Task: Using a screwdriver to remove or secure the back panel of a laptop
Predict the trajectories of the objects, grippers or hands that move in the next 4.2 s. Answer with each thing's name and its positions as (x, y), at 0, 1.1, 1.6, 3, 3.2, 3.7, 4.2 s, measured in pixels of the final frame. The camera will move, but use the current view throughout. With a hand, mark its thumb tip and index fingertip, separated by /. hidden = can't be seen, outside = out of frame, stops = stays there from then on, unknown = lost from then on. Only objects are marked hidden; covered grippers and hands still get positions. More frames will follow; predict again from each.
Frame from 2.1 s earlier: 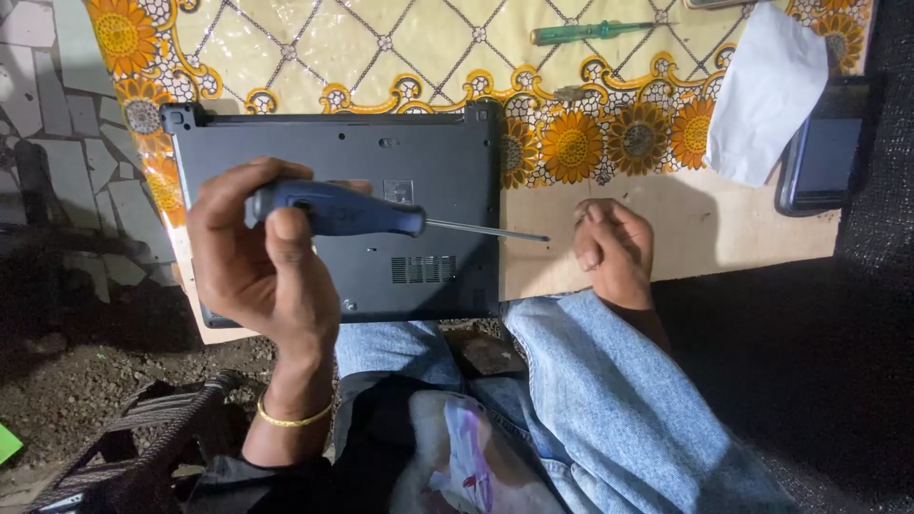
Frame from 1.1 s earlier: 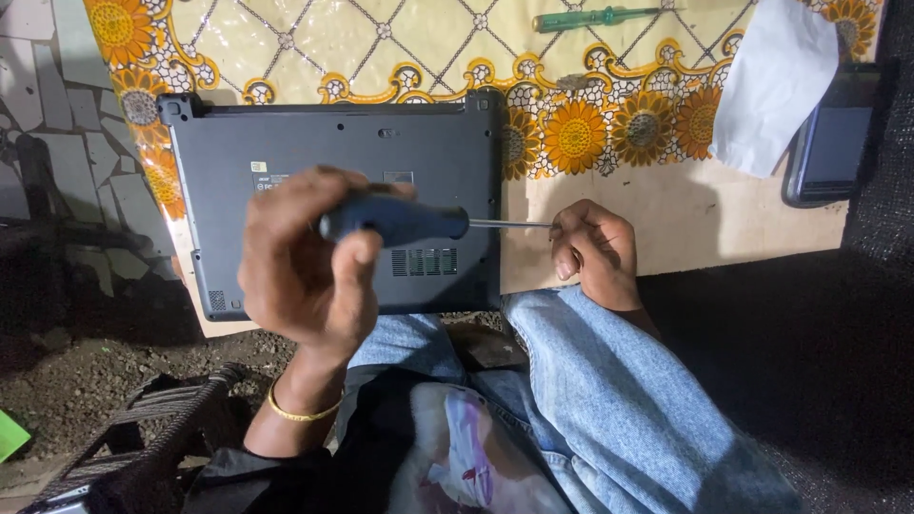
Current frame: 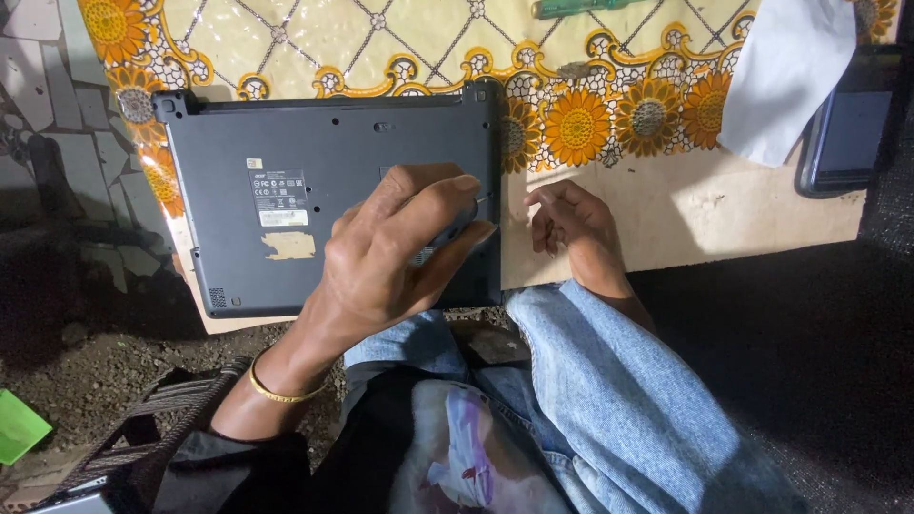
blue-handled screwdriver: (457, 217) (459, 217) (428, 252) (424, 308) (396, 330) (330, 346) (338, 335)
black laptop: (337, 203) (337, 203) (337, 203) (337, 203) (321, 220) (273, 281) (273, 281)
left hand: (485, 223)/(460, 185) (488, 217)/(522, 193) (462, 250)/(425, 205) (454, 315)/(412, 294) (432, 339)/(368, 332) (379, 338)/(248, 331) (380, 325)/(270, 307)
right hand: (545, 195)/(529, 206) (545, 196)/(544, 214) (539, 197)/(529, 206) (487, 258)/(489, 250) (476, 258)/(477, 246) (469, 258)/(466, 253) (471, 259)/(466, 253)

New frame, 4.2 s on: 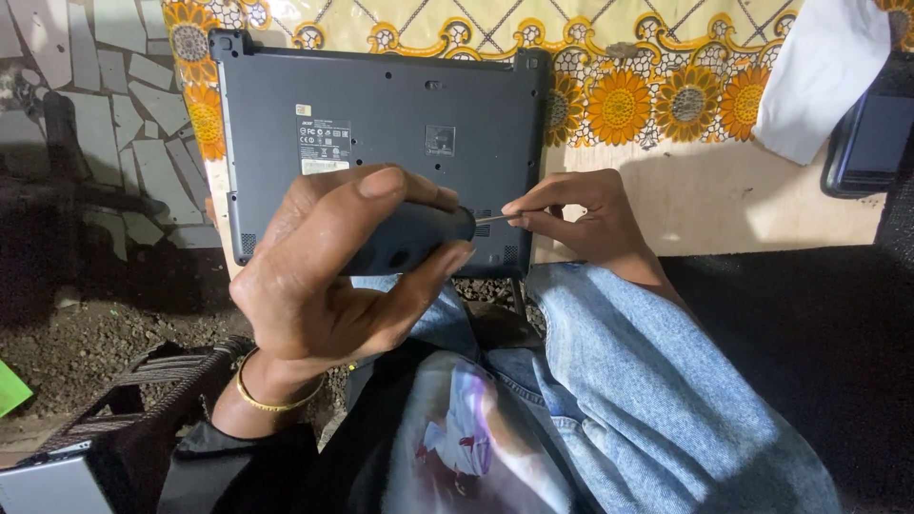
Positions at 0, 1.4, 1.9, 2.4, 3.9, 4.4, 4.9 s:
blue-handled screwdriver: (428, 228) (421, 222) (486, 192) (522, 210) (515, 201) (473, 188) (486, 188)
black laptop: (380, 161) (357, 127) stops
left hand: (457, 236)/(388, 174) (451, 225)/(401, 171) (519, 185)/(501, 142) (550, 197)/(546, 160) (549, 213)/(550, 173) (509, 197)/(477, 147) (518, 193)/(477, 131)
right hand: (513, 218)/(509, 211) (500, 111)/(522, 97) (550, 125)/(548, 127) (551, 124)/(550, 128) (532, 196)/(541, 192) (548, 197)/(540, 197) (550, 206)/(542, 205)

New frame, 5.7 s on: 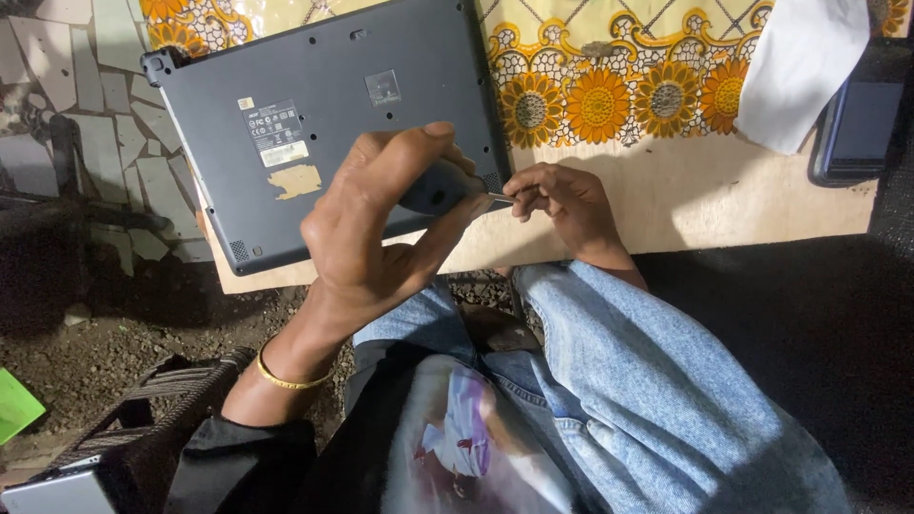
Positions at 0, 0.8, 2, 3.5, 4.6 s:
blue-handled screwdriver: (450, 187) (482, 200) (482, 202) (501, 176) (490, 196)
left hand: (480, 189)/(439, 139) (517, 211)/(524, 177) (507, 220)/(525, 164) (529, 197)/(522, 166) (514, 206)/(518, 187)
right hand: (543, 175)/(513, 187) (559, 163)/(535, 176) (486, 262)/(500, 143) (515, 210)/(527, 158) (558, 195)/(549, 164)

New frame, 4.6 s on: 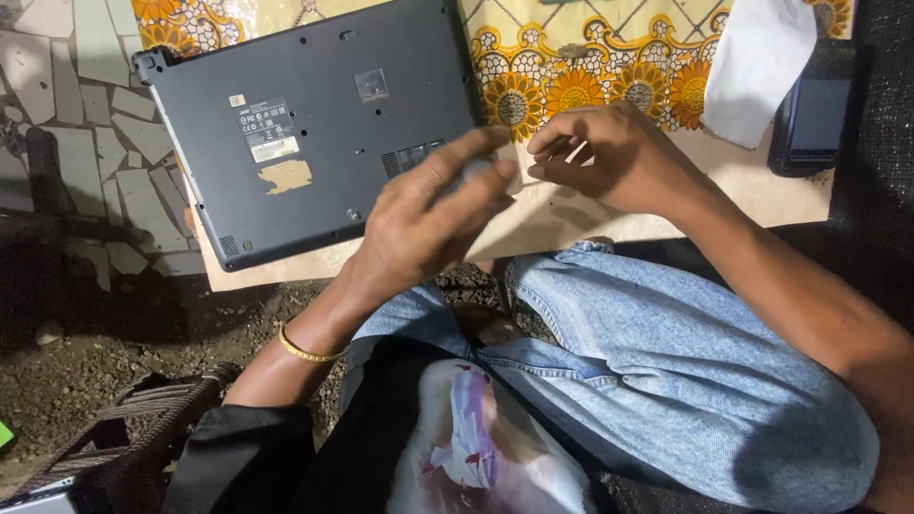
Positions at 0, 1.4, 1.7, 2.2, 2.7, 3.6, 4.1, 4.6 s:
blue-handled screwdriver: (478, 171) (449, 202) (431, 205) (406, 197) (407, 203) (393, 197) (393, 198) (400, 205)
left hand: (501, 184)/(505, 159) (481, 217)/(429, 192) (460, 222)/(382, 203) (439, 209)/(335, 194) (448, 215)/(343, 199) (431, 210)/(341, 181) (417, 207)/(380, 170) (421, 212)/(393, 179)
right hand: (542, 181)/(532, 152) (504, 201)/(495, 167) (503, 195)/(499, 182) (502, 190)/(500, 178) (499, 195)/(498, 181) (511, 235)/(498, 198) (519, 231)/(509, 209) (517, 225)/(507, 207)

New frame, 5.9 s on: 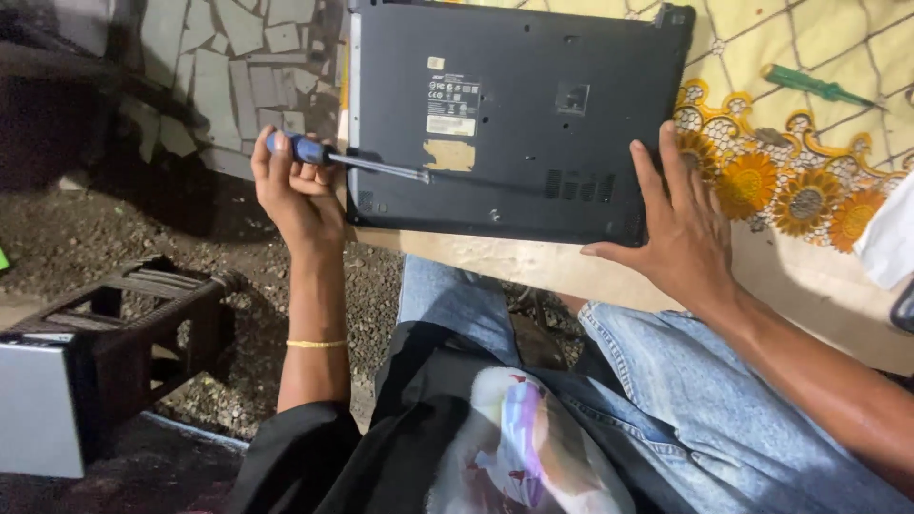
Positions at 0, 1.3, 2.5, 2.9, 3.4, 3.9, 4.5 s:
blue-handled screwdriver: (340, 158) (200, 182) (312, 211) (322, 216) (317, 207) (342, 215) (338, 211)
black laptop: (507, 121) (576, 176) (577, 176) (581, 176) (581, 175) (586, 181) (575, 199)
left hand: (278, 138)/(270, 131) (168, 181)/(49, 187) (345, 237)/(279, 222) (357, 237)/(296, 223) (331, 233)/(303, 215) (367, 260)/(348, 223) (389, 264)/(372, 206)
right hand: (589, 250)/(636, 144) (434, 194)/(447, 177) (436, 221)/(450, 178) (437, 219)/(451, 178) (435, 217)/(450, 179) (440, 205)/(451, 177) (341, 180)/(380, 194)

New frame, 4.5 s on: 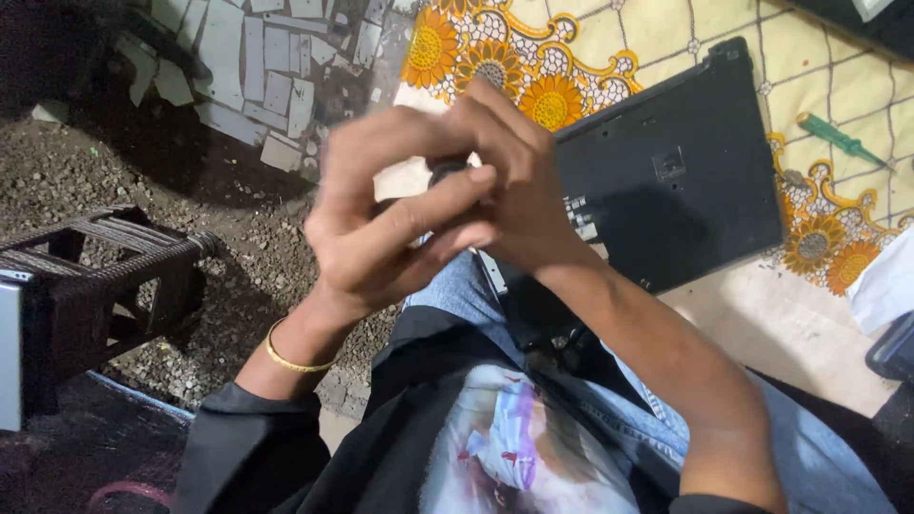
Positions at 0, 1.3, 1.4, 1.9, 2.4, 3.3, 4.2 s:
blue-handled screwdriver: (450, 174) (413, 179) (393, 179) (390, 217) (399, 214) (358, 191) (467, 215)
left hand: (491, 235)/(486, 174) (431, 200)/(407, 142) (412, 182)/(370, 145) (415, 223)/(328, 188) (425, 219)/(341, 181) (377, 204)/(260, 156) (478, 230)/(406, 196)
right hand: (438, 146)/(462, 168) (459, 210)/(465, 131) (488, 199)/(486, 145) (475, 198)/(474, 188) (486, 195)/(488, 188) (495, 195)/(500, 190) (531, 191)/(538, 184)

